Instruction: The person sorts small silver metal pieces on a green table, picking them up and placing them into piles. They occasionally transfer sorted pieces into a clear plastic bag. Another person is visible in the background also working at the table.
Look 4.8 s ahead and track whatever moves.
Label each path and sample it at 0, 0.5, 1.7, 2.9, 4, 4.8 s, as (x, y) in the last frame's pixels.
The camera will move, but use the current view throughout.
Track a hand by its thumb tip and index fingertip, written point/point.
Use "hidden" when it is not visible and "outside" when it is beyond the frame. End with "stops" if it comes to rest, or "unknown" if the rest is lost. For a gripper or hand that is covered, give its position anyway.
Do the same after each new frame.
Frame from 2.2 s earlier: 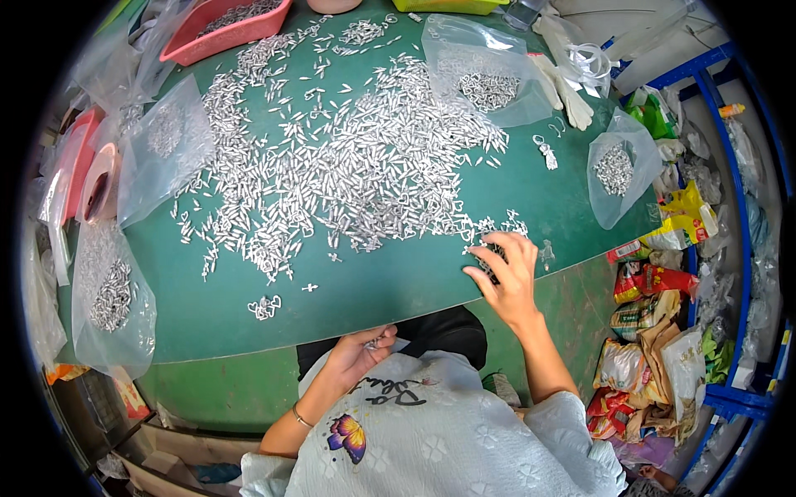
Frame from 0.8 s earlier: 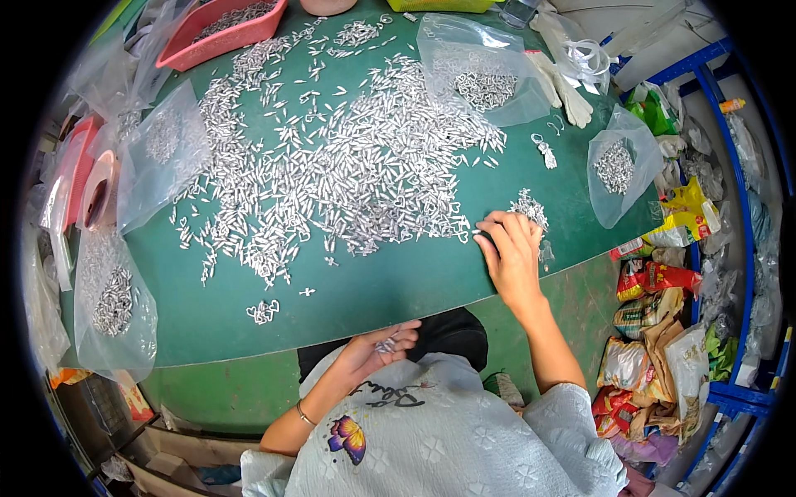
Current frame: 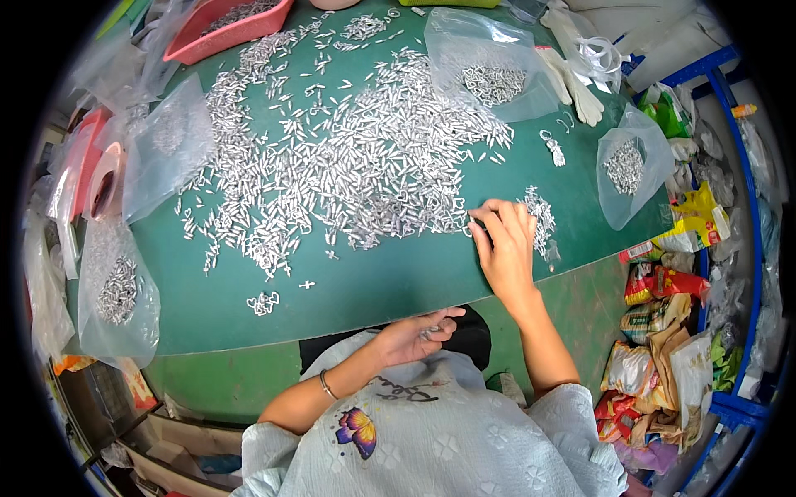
handful of small silver metal pieces: (430, 329) (435, 327) (421, 331) (417, 329) hidden (409, 328)
left hand: (440, 308)/(462, 313) (444, 304)/(471, 309) (439, 322)/(441, 313) (434, 316)/(437, 311) (411, 305)/(421, 300) (418, 308)/(421, 309)
right hand: (475, 229)/(476, 216) (495, 239)/(496, 233) (467, 246)/(472, 232) (476, 243)/(478, 230) (292, 299)/(280, 281) (387, 188)/(376, 173)

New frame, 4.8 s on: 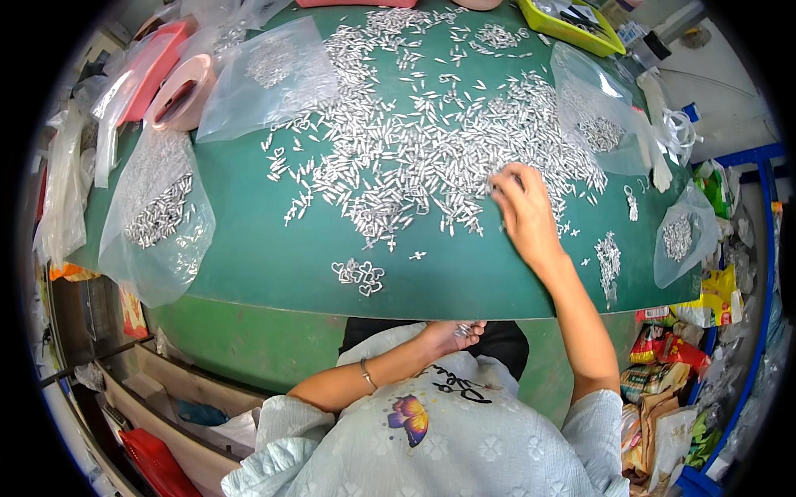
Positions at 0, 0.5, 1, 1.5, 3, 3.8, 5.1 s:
left hand: (477, 314)/(479, 316) (477, 315)/(481, 317) (472, 311)/(478, 317) (463, 308)/(475, 311) (472, 318)/(476, 332) (473, 313)/(470, 328) (457, 301)/(480, 313)
right hand: (497, 196)/(494, 179) (476, 262)/(492, 214) (532, 221)/(542, 194) (410, 246)/(421, 197) (481, 251)/(483, 237) (535, 225)/(541, 221) (486, 257)/(498, 249)

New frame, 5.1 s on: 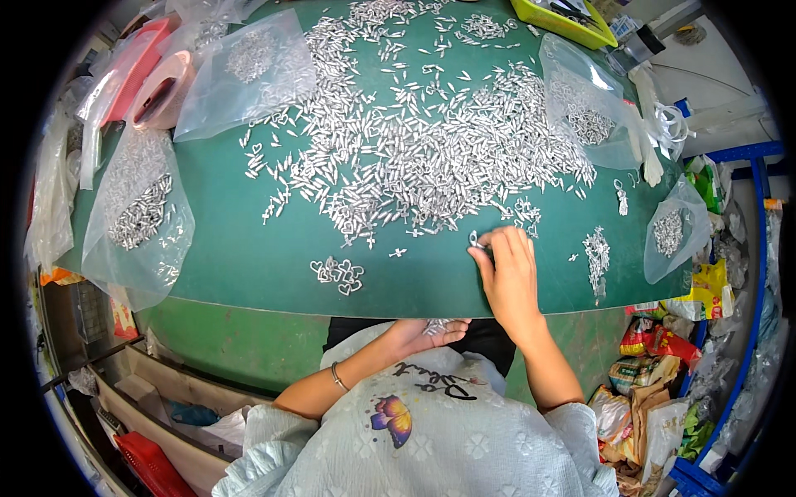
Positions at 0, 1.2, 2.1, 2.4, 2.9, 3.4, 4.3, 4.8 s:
left hand: (442, 297)/(465, 309) (460, 306)/(441, 322) (452, 301)/(459, 312) (445, 298)/(463, 309) (443, 293)/(474, 309) (437, 301)/(448, 312) (429, 299)/(449, 312) (445, 305)/(450, 318)
right hand: (471, 252)/(483, 245) (457, 229)/(464, 208) (485, 238)/(491, 227) (476, 255)/(482, 238) (504, 254)/(506, 249) (478, 225)/(478, 213) (474, 287)/(479, 277) (486, 254)/(492, 230)

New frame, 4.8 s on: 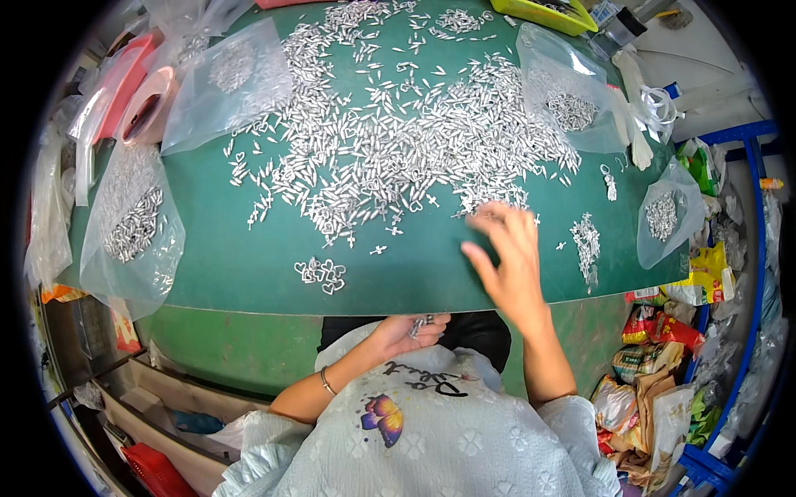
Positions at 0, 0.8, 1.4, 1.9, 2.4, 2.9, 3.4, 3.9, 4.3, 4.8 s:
handful of small silver metal pieces: (419, 324) (425, 328) (429, 330) (426, 328) (424, 330) (427, 334) (431, 337) (429, 339) (436, 333) (431, 332)
left hand: (435, 301)/(441, 314) (432, 304)/(456, 316) (443, 307)/(468, 315) (441, 306)/(466, 314) (438, 306)/(455, 315) (448, 311)/(459, 328) (447, 316)/(464, 324) (450, 318)/(471, 327) (449, 311)/(456, 340) (449, 311)/(458, 336)
right hand: (470, 247)/(475, 222) (517, 211)/(525, 194) (480, 248)/(487, 235) (485, 244)/(485, 235) (463, 297)/(463, 285) (492, 240)/(498, 228) (491, 246)/(500, 244) (482, 227)/(484, 209) (487, 235)/(495, 223) (470, 223)/(474, 221)

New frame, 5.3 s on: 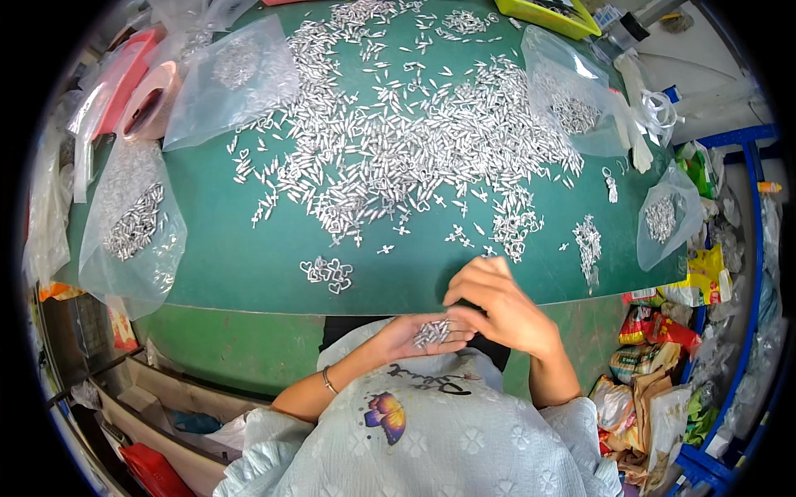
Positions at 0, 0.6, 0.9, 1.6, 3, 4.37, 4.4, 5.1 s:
right hand: (456, 306)/(457, 300) (469, 229)/(474, 217) (468, 263)/(475, 254) (456, 291)/(462, 284) (456, 302)/(455, 292) (474, 246)/(469, 235) (471, 253)/(465, 243) (409, 245)/(405, 233)

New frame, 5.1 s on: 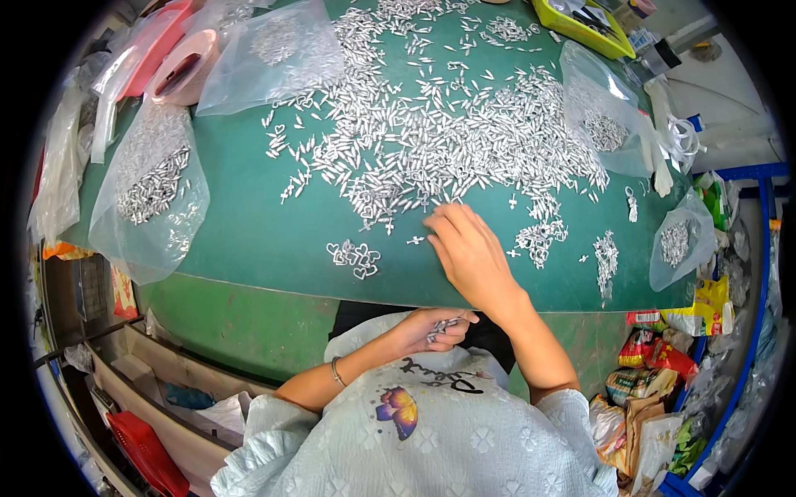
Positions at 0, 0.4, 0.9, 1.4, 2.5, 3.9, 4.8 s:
right hand: (436, 239)/(434, 227) (427, 260)/(425, 249) (449, 252)/(451, 243) (443, 242)/(447, 236) (452, 227)/(457, 217) (434, 186)/(441, 182) (479, 177)/(486, 173)

